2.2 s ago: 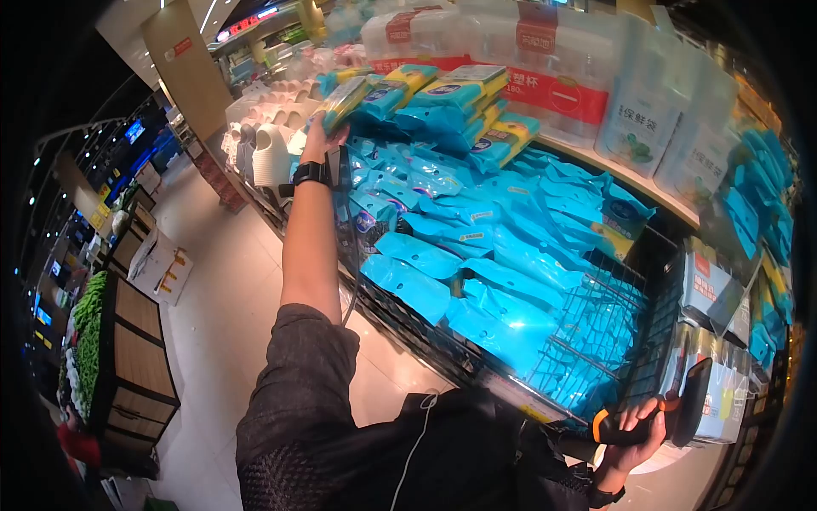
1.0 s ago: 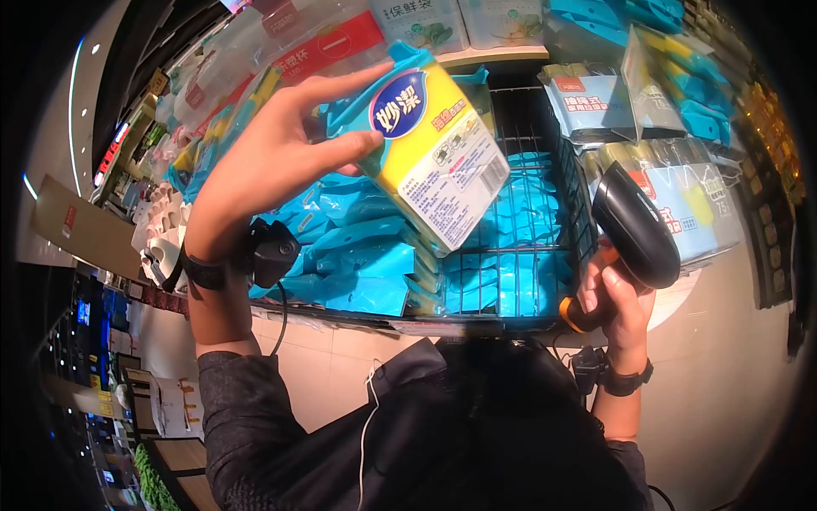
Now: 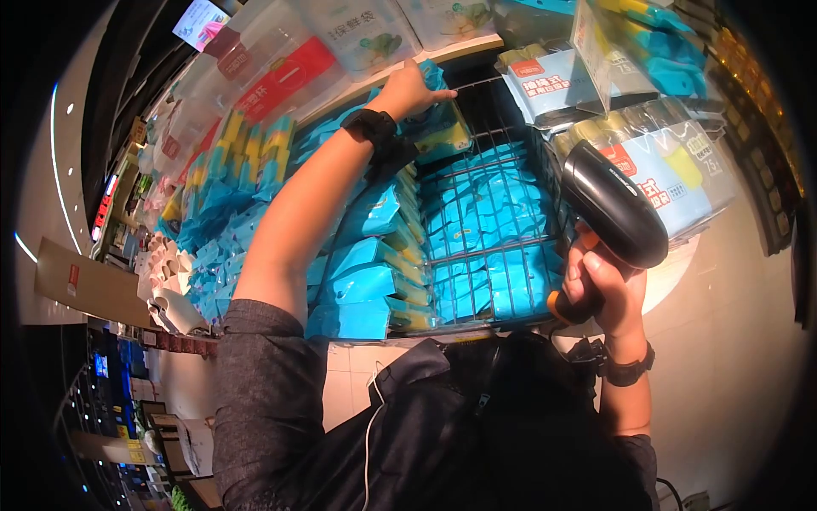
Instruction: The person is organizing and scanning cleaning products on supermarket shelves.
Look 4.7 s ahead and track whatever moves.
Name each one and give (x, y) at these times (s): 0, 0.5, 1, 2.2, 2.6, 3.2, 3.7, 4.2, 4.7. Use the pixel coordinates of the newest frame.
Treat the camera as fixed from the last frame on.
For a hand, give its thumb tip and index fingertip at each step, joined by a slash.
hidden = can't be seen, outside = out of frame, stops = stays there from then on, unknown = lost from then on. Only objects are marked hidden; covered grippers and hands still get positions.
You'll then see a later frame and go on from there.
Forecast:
black and orange barcode scanner: (610, 217) (615, 222) hidden (606, 229) (578, 232) (564, 230) (568, 224) (570, 226) (582, 230)
blue and yellow sponge pack: (437, 128) (381, 177) stops
blue and yellow sponge pack: hidden (209, 159) (215, 153) (383, 189) (357, 184) (366, 189) (364, 185) hidden hidden
left hand: (453, 98)/(417, 75) (377, 107)/(340, 63) (234, 161)/(210, 149) (342, 211)/(357, 205) (325, 201)/(328, 201) (332, 206)/(339, 197) (378, 143)/(404, 116) (453, 114)/(462, 112) (454, 113)/(473, 100)

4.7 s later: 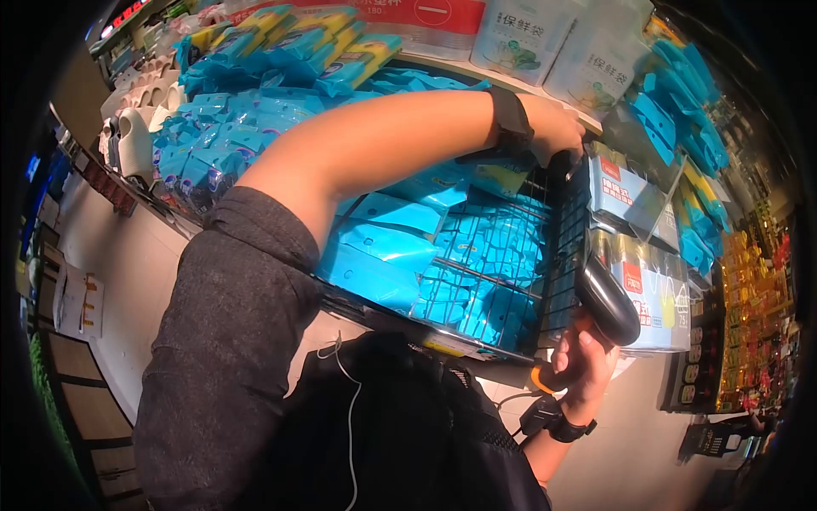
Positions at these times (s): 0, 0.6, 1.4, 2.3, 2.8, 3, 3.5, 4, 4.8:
black and orange barcode scanner: (604, 309) (601, 305) (581, 322) (606, 307) (604, 309) (603, 310) (604, 311) (601, 313) (583, 342)
blue and yellow sponge pack: (313, 38) (313, 33) (449, 185) (506, 178) (501, 169) (500, 170) (506, 174) stops
blue and yellow sponge pack: hidden hidden hidden hidden hidden hidden (307, 53) (319, 40) (406, 213)
left hand: (538, 154)/(557, 156) (329, 57)/(321, 24) (475, 109)/(470, 93) (522, 152)/(502, 145) (494, 137)/(485, 108) (491, 139)/(481, 112) (487, 108)/(472, 77) (328, 69)/(307, 49) (402, 109)/(414, 115)
right hand: (581, 332)/(578, 310) (580, 335)/(574, 317) (556, 363)/(573, 326) (583, 331)/(582, 310) (578, 335)/(576, 318) (579, 334)/(577, 312) (580, 334)/(577, 312) (579, 335)/(578, 311) (555, 381)/(569, 344)

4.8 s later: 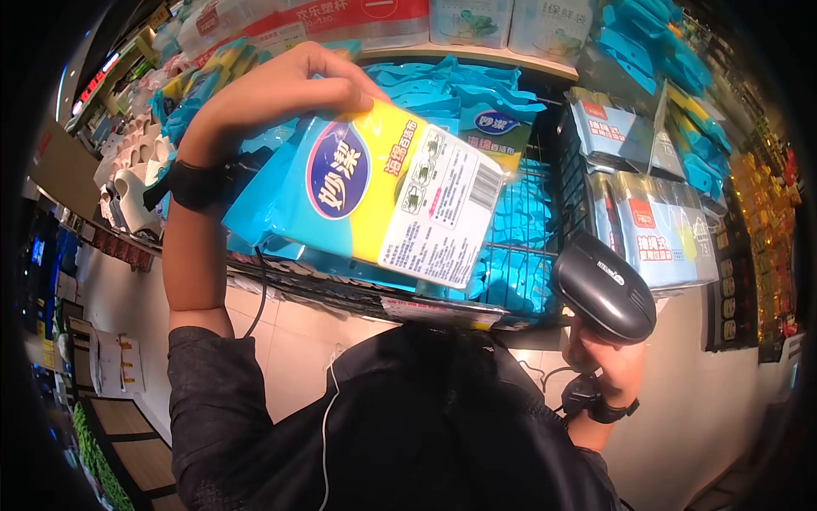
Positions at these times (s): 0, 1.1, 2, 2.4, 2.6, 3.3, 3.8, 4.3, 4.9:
black and orange barcode scanner: (603, 291) (636, 255) (634, 257) (634, 256) (633, 254) (465, 280) (355, 309) (335, 297) (309, 279)
blue and yellow sponge pack: (377, 192) (515, 168) (500, 149) (505, 158) (505, 158) (505, 158) (505, 158) (470, 206) (491, 153)
left hand: (360, 102)/(377, 105) (509, 166)/(492, 128) (477, 137)/(470, 108) (479, 118)/(465, 87) (474, 153)/(468, 111) (439, 360)/(468, 304) (397, 342)/(426, 347) unknown
right hand: (581, 336)/(589, 296) (616, 277)/(604, 255) (614, 280)/(603, 258) (613, 281)/(602, 257) (614, 281)/(602, 256) (450, 357)/(457, 252) (494, 277)/(483, 216) (484, 254)/(454, 202) (508, 147)/(533, 129)

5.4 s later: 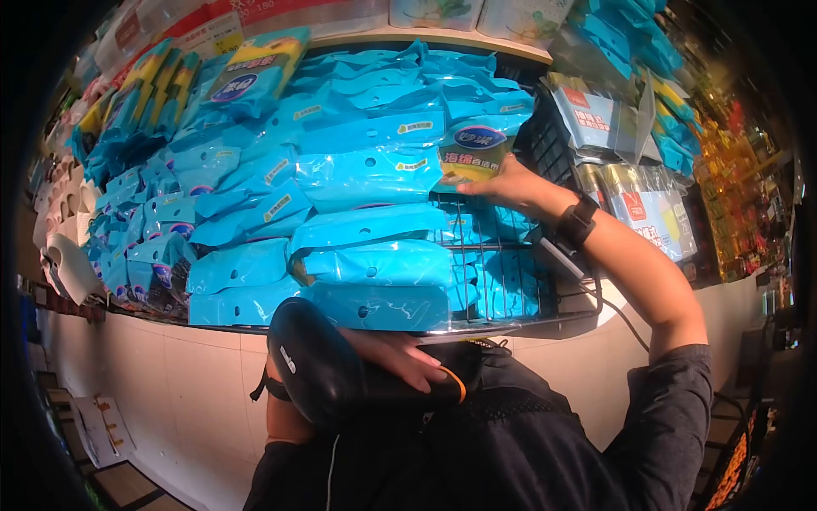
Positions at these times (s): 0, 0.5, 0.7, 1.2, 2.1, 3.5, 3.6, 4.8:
black and orange barcode scanner: (332, 368) (335, 366) (339, 368) (328, 369) (656, 269) (660, 275) stops
blue and yellow sponge pack: (253, 74) (253, 74) (253, 74) (253, 74) (265, 69) (500, 243) (496, 242) (482, 171)
left hand: (374, 370)/(421, 387) (382, 376)/(421, 391) (388, 376)/(425, 392) (363, 377)/(420, 383) (275, 128)/(249, 56) (519, 207)/(523, 178) (515, 240)/(504, 195) (474, 120)/(485, 93)
right hand: (461, 188)/(472, 152) (458, 148)/(449, 128) (458, 149)/(447, 142) (513, 197)/(523, 176) (630, 354)/(618, 299) (635, 304)/(635, 263) (627, 305)/(632, 265) (630, 302)/(640, 265)

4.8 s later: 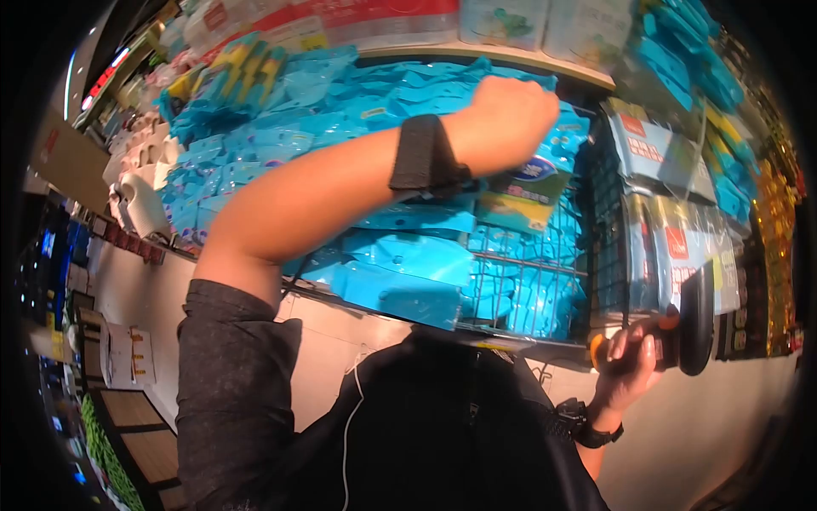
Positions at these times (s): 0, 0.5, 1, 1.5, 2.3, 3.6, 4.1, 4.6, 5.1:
black and orange barcode scanner: (686, 326) (687, 327) (682, 322) (679, 327) (687, 324) (657, 314) (660, 314) (660, 316) (675, 336)
blue and yellow sponge pack: (526, 185) (534, 160) stops
blue and yellow sponge pack: (230, 70) (230, 70) (227, 68) (348, 121) (548, 263) (529, 222) stops
blue and yellow sponge pack: hidden hidden hidden hidden hidden hidden (236, 70) (265, 26) (380, 206)
left hand: (519, 135)/(531, 111) (397, 27)/(365, 5) (236, 96)/(220, 69) (283, 37)/(298, 35) (533, 212)/(549, 202) (496, 175)/(507, 135) (263, 92)/(229, 66) (258, 49)/(244, 27) (369, 105)/(392, 98)
right hand: (648, 341)/(668, 305) (650, 341)/(669, 306) (648, 340)/(662, 305) (645, 376)/(655, 325) (656, 360)/(663, 315) (626, 347)/(635, 314) (632, 344)/(641, 309) (634, 345)/(642, 309) (627, 386)/(640, 337)

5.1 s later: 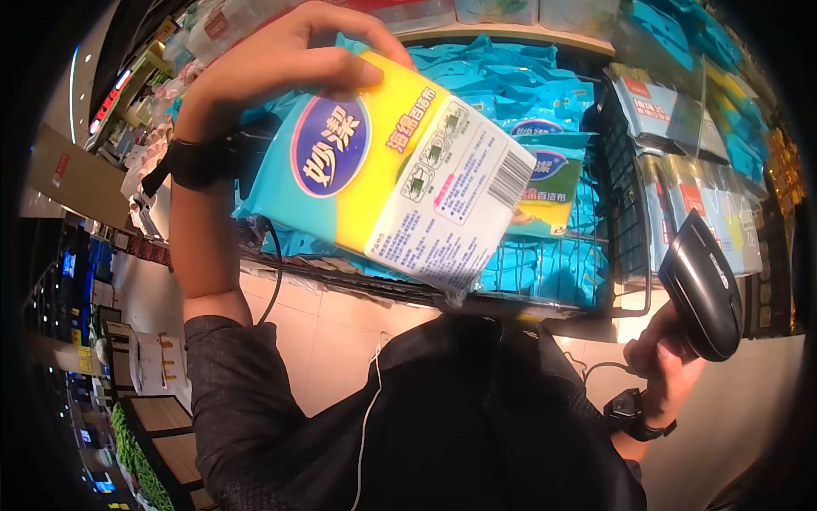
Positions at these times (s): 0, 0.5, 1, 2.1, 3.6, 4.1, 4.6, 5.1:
black and orange barcode scanner: (698, 291) (700, 293) (700, 279) (682, 276) (669, 275) (660, 312) (706, 285) (707, 287)
blue and yellow sponge pack: (389, 172) (467, 211) (554, 243) (539, 210) (533, 215) stops
blue and yellow sponge pack: hidden hidden hidden (271, 85) (275, 41) (447, 110) (572, 249) (567, 238)
left hand: (367, 76)/(390, 72) (496, 133)/(509, 135) (515, 240)/(535, 195) (514, 189)/(529, 160) (238, 41)/(238, 30) (363, 25)/(376, 2) (494, 186)/(547, 103) (527, 224)/(520, 194)
right hand: (653, 346)/(663, 296) (667, 350)/(668, 292) (670, 317)/(674, 280) (651, 314)/(654, 286) (641, 307)/(645, 284) (626, 343)/(660, 290) (671, 327)/(678, 295) (675, 316)/(678, 283)

